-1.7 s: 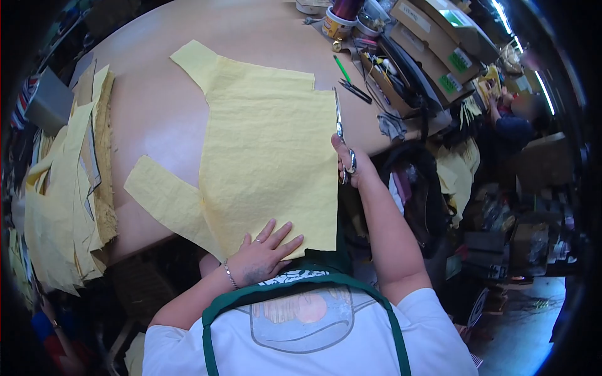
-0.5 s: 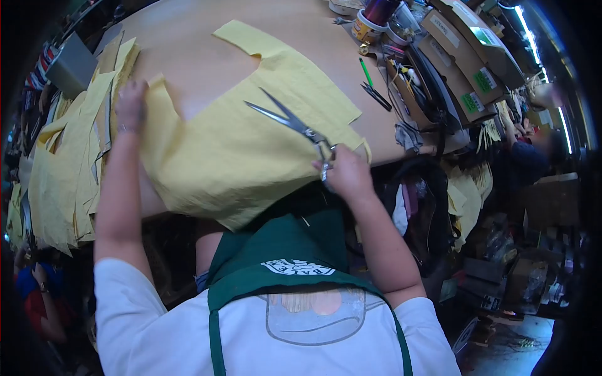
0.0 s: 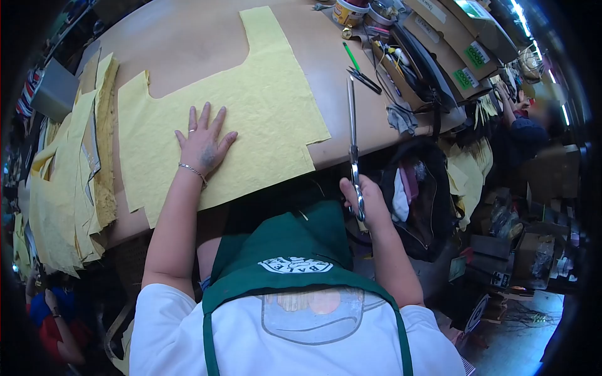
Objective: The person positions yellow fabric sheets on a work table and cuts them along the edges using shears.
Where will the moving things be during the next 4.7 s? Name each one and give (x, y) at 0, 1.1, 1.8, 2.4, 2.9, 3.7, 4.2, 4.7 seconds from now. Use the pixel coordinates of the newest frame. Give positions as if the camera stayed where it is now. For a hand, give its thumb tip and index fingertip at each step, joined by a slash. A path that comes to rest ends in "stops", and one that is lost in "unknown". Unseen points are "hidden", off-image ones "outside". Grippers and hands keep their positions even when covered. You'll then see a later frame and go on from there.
yellow U-shaped fabric sheet: (221, 127) hidden hidden (231, 152) (233, 155) (235, 158) hidden hidden
large metal shears: (354, 153) (337, 196) (339, 204) (339, 203) (338, 196) (337, 192) (337, 192) (339, 197)
right hand: (337, 184)/(346, 191) (337, 227)/(336, 235) (336, 234)/(342, 243) (341, 233)/(341, 243) (343, 226)/(341, 237) (340, 221)/(339, 234) (339, 215)/(335, 229) (334, 221)/(338, 236)

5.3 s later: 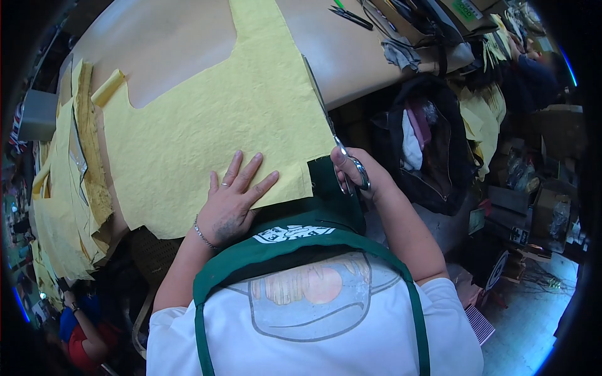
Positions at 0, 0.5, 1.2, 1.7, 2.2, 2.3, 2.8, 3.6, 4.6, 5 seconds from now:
yellow U-shaped fabric sheet: (216, 136) (218, 139) (219, 145) (220, 147) (218, 154) (217, 154) (217, 158) (217, 162) (218, 167) (217, 168)
large metal shears: (332, 127) (333, 132) (327, 112) (330, 120) (325, 103) (324, 101) (327, 109) (321, 89) (316, 79) (318, 82)
left hand: (242, 208)/(274, 176) (243, 208)/(275, 179) (249, 225)/(278, 190) (252, 221)/(278, 193) (256, 236)/(280, 202) (257, 236)/(279, 203) unknown
right hand: (332, 152)/(339, 172) (328, 162)/(340, 181) (328, 134)/(329, 161) (323, 147)/(334, 169) (326, 118)/(323, 149) (325, 116)/(322, 148) (323, 130)/(326, 156) (322, 101)/(332, 137) (317, 82)/(326, 124) (314, 93)/(329, 125)

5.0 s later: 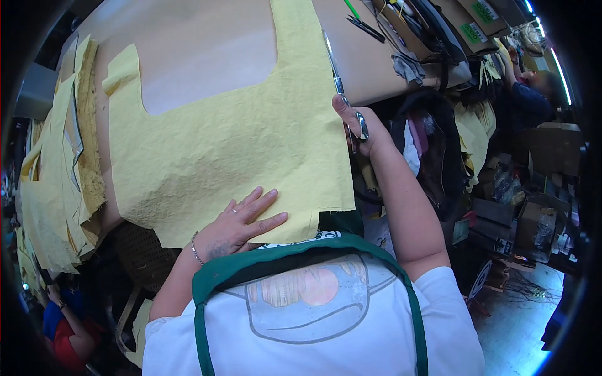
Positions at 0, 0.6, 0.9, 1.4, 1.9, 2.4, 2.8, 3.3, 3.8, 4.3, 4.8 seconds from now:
yellow U-shaped fabric sheet: (231, 159) (229, 163) (229, 163) (228, 163) (224, 169) (224, 169) (223, 171) (221, 172) (220, 170) stops
large metal shears: (339, 86) (336, 71) (336, 71) (338, 76) (335, 65) (334, 68) (328, 56) (325, 50) (324, 50) (321, 44) (320, 44)
right hand: (336, 95)/(342, 128) (335, 73)/(326, 99) (333, 80)/(333, 101) (326, 85)/(333, 104) (330, 76)/(331, 98) (328, 74)/(339, 103) (326, 62)/(338, 93) (323, 54)/(332, 87) (317, 54)/(332, 85) (318, 48)/(329, 78) (311, 48)/(326, 75)

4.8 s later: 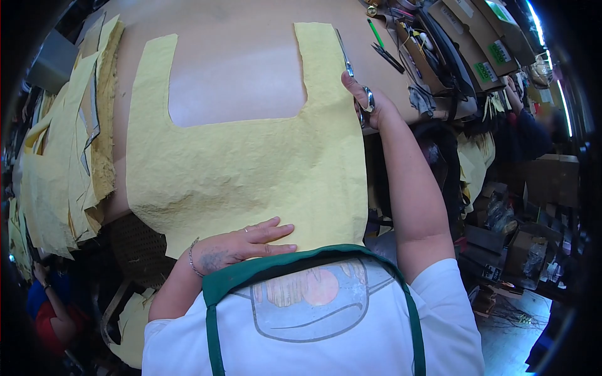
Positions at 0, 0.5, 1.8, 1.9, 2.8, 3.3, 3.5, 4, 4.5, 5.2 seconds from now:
yellow U-shaped fabric sheet: (246, 179) (240, 161) (221, 111) (219, 108) (194, 91) (195, 91) (192, 93) (188, 97) stops
large metal shears: (350, 70) (400, 58) (349, 123) (374, 132) (388, 166) (383, 176) (376, 178) (367, 185) (363, 175) (363, 174)
left hand: (271, 269)/(296, 250) (174, 181)/(165, 157) (152, 107)/(131, 99) (156, 118)/(139, 102) (291, 150)/(289, 143) (320, 118)/(309, 78) (325, 155)/(323, 106) (304, 133)/(329, 110) (309, 134)/(333, 117) (310, 134)/(332, 116)
right hand: (343, 74)/(350, 100) (377, 79)/(386, 90) (342, 156)/(357, 151) (357, 160)/(368, 164) (370, 193)/(375, 197) (370, 204)/(374, 207) (366, 207)/(369, 208) (365, 217)/(364, 220) (364, 204)/(359, 211) (364, 204)/(361, 212)

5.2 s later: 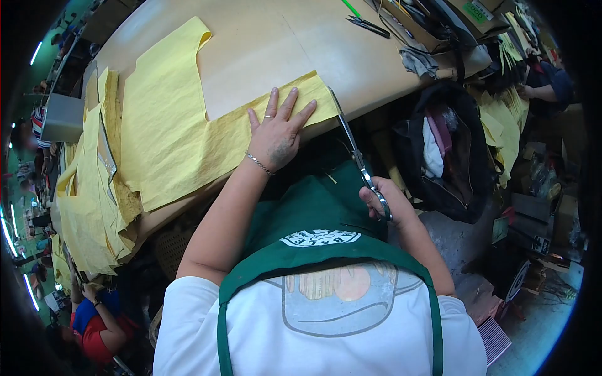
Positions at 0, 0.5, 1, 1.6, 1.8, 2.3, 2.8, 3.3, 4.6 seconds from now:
large metal shears: (358, 159) (361, 165) (353, 149) (354, 149) (354, 151) (350, 138) (356, 147) (354, 146) (391, 142)
right hand: (358, 192)/(367, 200) (355, 195)/(371, 206) (358, 178)/(363, 190) (352, 178)/(363, 191) (350, 180)/(365, 194) (351, 166)/(363, 181) (359, 177)/(366, 190) (354, 176)/(367, 189) (385, 175)/(386, 179)

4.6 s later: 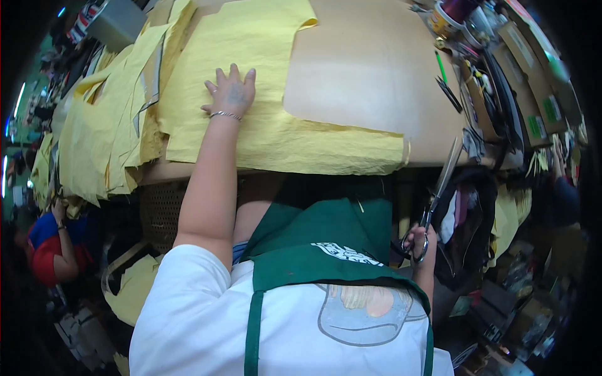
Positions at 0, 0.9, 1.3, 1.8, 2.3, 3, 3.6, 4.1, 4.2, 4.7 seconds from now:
yellow U-shaped fabric sheet: (240, 94) (261, 29) (243, 43) (241, 34) (239, 37) (238, 36) (250, 37) (249, 44) (249, 46) (250, 49)
large metal shears: (433, 203) (382, 192) (356, 199) (351, 200) (341, 200) (342, 199) (360, 213) (344, 197) stops
left hand: (260, 74)/(240, 64) (275, 12)/(274, 1) (278, 137)/(288, 115) (295, 159)/(296, 129) (284, 158)/(285, 143) (285, 144)/(286, 137) (289, 157)/(301, 142) (291, 162)/(302, 148) stops
right hand: (421, 228)/(412, 230) (365, 223)/(377, 229) (350, 241)/(368, 233) (343, 242)/(364, 239) (340, 232)/(353, 240) (344, 233)/(358, 239) (352, 253)/(375, 249) (339, 234)/(357, 237) (339, 233)/(356, 236) (341, 233)/(360, 239)

